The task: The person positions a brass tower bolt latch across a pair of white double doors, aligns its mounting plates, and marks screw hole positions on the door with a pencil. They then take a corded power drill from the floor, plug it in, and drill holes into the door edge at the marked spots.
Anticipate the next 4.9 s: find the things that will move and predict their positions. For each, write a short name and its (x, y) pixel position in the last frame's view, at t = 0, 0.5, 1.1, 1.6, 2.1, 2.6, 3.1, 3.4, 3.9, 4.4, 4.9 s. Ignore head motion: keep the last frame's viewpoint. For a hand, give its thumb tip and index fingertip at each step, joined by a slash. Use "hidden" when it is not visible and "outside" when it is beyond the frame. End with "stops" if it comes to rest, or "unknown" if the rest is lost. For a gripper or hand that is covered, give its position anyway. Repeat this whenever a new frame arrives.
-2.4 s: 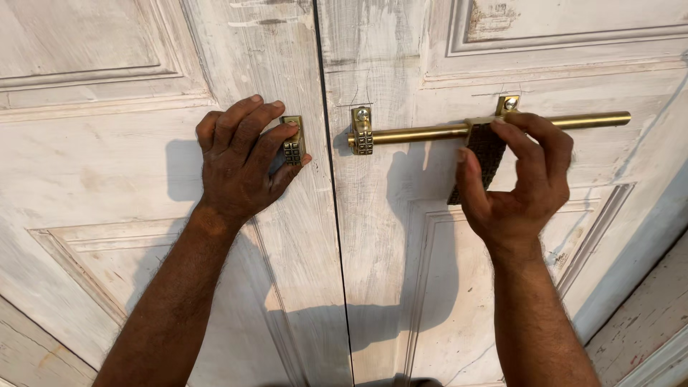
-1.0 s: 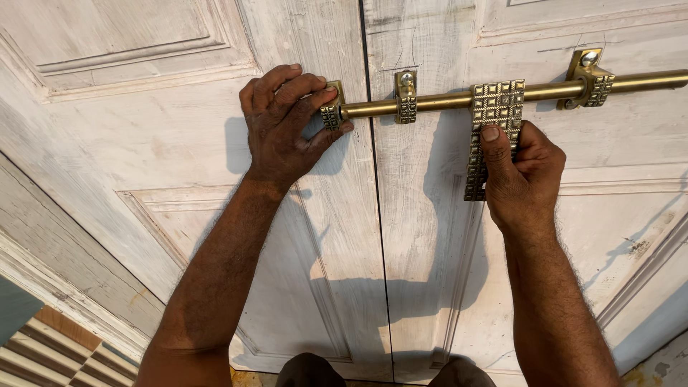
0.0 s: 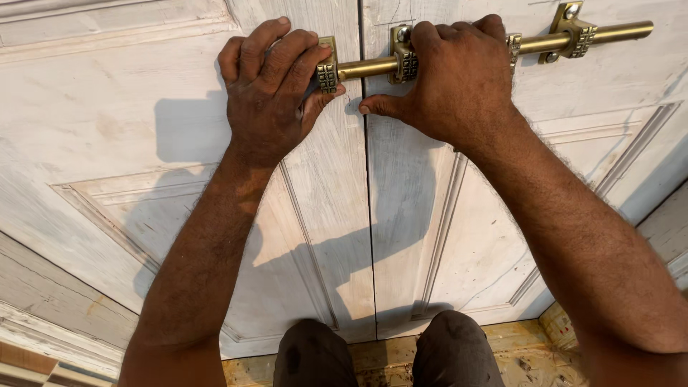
brass sliding bolt with patterned hasp: (507, 46) (487, 50) (477, 59) (468, 59) (458, 62) (481, 62) (463, 125) (463, 135) (456, 132) (438, 139) (434, 163)
brass bolt keeper bracket: (327, 71) (314, 68) (304, 80) (300, 76) (287, 78) (301, 83) (316, 147) (315, 183) (308, 174) (288, 176) (301, 189)
left hand: (341, 92)/(326, 53) (334, 91)/(317, 53) (330, 100)/(306, 61) (328, 96)/(302, 59) (320, 102)/(292, 61) (331, 102)/(301, 61) (317, 145)/(312, 130) (337, 200)/(316, 174) (309, 173)/(318, 170) (291, 167)/(298, 167) (304, 186)/(308, 191)
right hand: (372, 115)/(418, 51) (395, 81)/(411, 57) (477, 107)/(496, 88) (455, 92)/(447, 99) (444, 96)/(435, 100) (466, 99)/(460, 107) (449, 158)/(451, 169) (446, 165)/(451, 182) (437, 158)/(445, 173) (416, 163)/(418, 175) (414, 198)/(427, 208)

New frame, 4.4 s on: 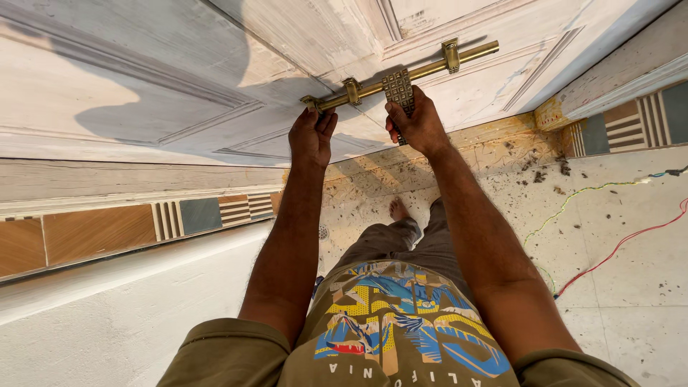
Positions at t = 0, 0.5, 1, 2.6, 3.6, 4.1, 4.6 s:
brass sliding bolt with patterned hasp: (397, 84) (401, 89) (417, 82) (401, 86) (388, 40) (381, 11) (380, 23)
brass bolt keeper bracket: (312, 105) (322, 112) (340, 104) (336, 106) (315, 81) (302, 66) (303, 49)
left hand: (312, 103)/(316, 92) (323, 112)/(327, 109) (340, 104)/(356, 103) (342, 123)/(325, 105) unknown
right hand: (385, 101)/(390, 101) (391, 113)/(402, 112) (408, 107)/(425, 107) (424, 182)/(444, 167) unknown

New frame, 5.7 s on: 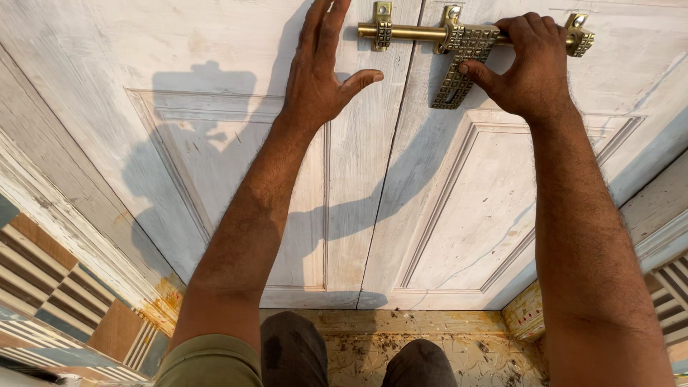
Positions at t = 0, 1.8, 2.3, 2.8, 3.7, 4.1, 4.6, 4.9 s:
brass bolt keeper bracket: (382, 30) (447, 39) (439, 42) (387, 43) (364, 39) (366, 38) (367, 41) (375, 41)
right hand: (464, 75)/(496, 31) (426, 57)/(435, 17) (409, 57)/(417, 13) (498, 96)/(523, 76) (458, 56)/(458, 83) (459, 56)/(461, 85) (456, 62)/(458, 89) (464, 61)/(463, 86)

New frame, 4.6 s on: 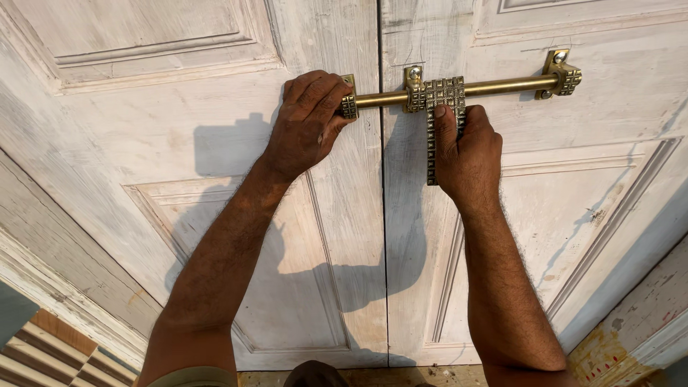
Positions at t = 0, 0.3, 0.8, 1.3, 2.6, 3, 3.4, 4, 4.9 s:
brass sliding bolt with patterned hasp: (444, 92) (450, 91) (461, 86) (462, 90) (454, 90) (457, 90) (463, 88) (454, 91) (446, 94)
brass bolt keeper bracket: (348, 101) (355, 100) (370, 91) (371, 95) (357, 98) (360, 98) (364, 97) stops
left hand: (354, 123)/(351, 86) (361, 122)/(358, 85) (366, 122)/(356, 66) (366, 118)/(362, 69) (370, 116)/(362, 86) (372, 116)/(364, 84) (376, 118)/(366, 81) (367, 127)/(356, 74) (356, 109)/(343, 90)
right hand: (439, 108)/(449, 134) (448, 107)/(455, 129) (378, 134)/(384, 77) (366, 116)/(370, 78) (431, 140)/(446, 144) (432, 143)/(452, 145) (459, 148)/(458, 145) (433, 147)/(466, 113) (365, 112)/(373, 82)

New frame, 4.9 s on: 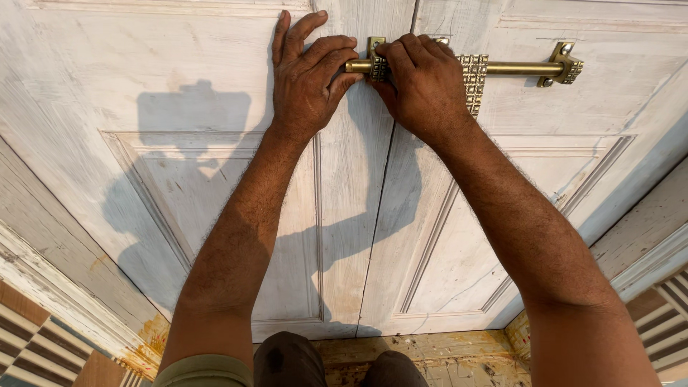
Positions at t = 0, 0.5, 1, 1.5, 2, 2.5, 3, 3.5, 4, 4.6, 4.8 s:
black striped pencil: hidden hidden outside (454, 163) (485, 214) (493, 231) (490, 250) (481, 250) (397, 79) stops
left hand: (366, 78)/(355, 56) (332, 70)/(331, 41) (340, 75)/(340, 51) (316, 144)/(308, 121) (321, 318)/(319, 303) (343, 110)/(328, 59) (351, 98)/(341, 51) (353, 93)/(343, 54) (354, 97)/(342, 54) (362, 95)/(348, 56) (361, 95)/(348, 52)

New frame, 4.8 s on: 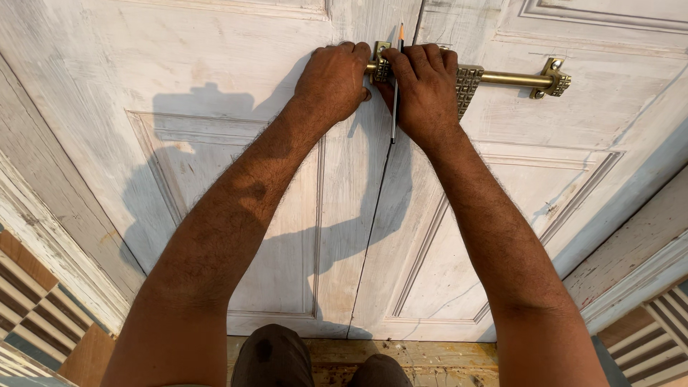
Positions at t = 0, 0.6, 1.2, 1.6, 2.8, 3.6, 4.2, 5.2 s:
brass sliding bolt with patterned hasp: (468, 77) (467, 75) (470, 78) (471, 78) (480, 78) (460, 78) (443, 78) (508, 79)
black striped pencil: (397, 85) (437, 117) (396, 83) (397, 84) (416, 94) (506, 138) (456, 96) (423, 65)
left hand: (368, 100)/(358, 59) (382, 69)/(356, 77) (378, 84)/(359, 63) (378, 83)/(359, 63) (377, 81)/(358, 63) (357, 102)/(348, 54) (359, 97)/(346, 64) (372, 94)/(364, 59)
right hand: (379, 83)/(388, 47) (415, 95)/(423, 72) (383, 80)/(387, 53) (383, 80)/(389, 54) (396, 82)/(412, 48) (487, 112)/(486, 101) (421, 87)/(426, 78) (399, 69)/(401, 57)

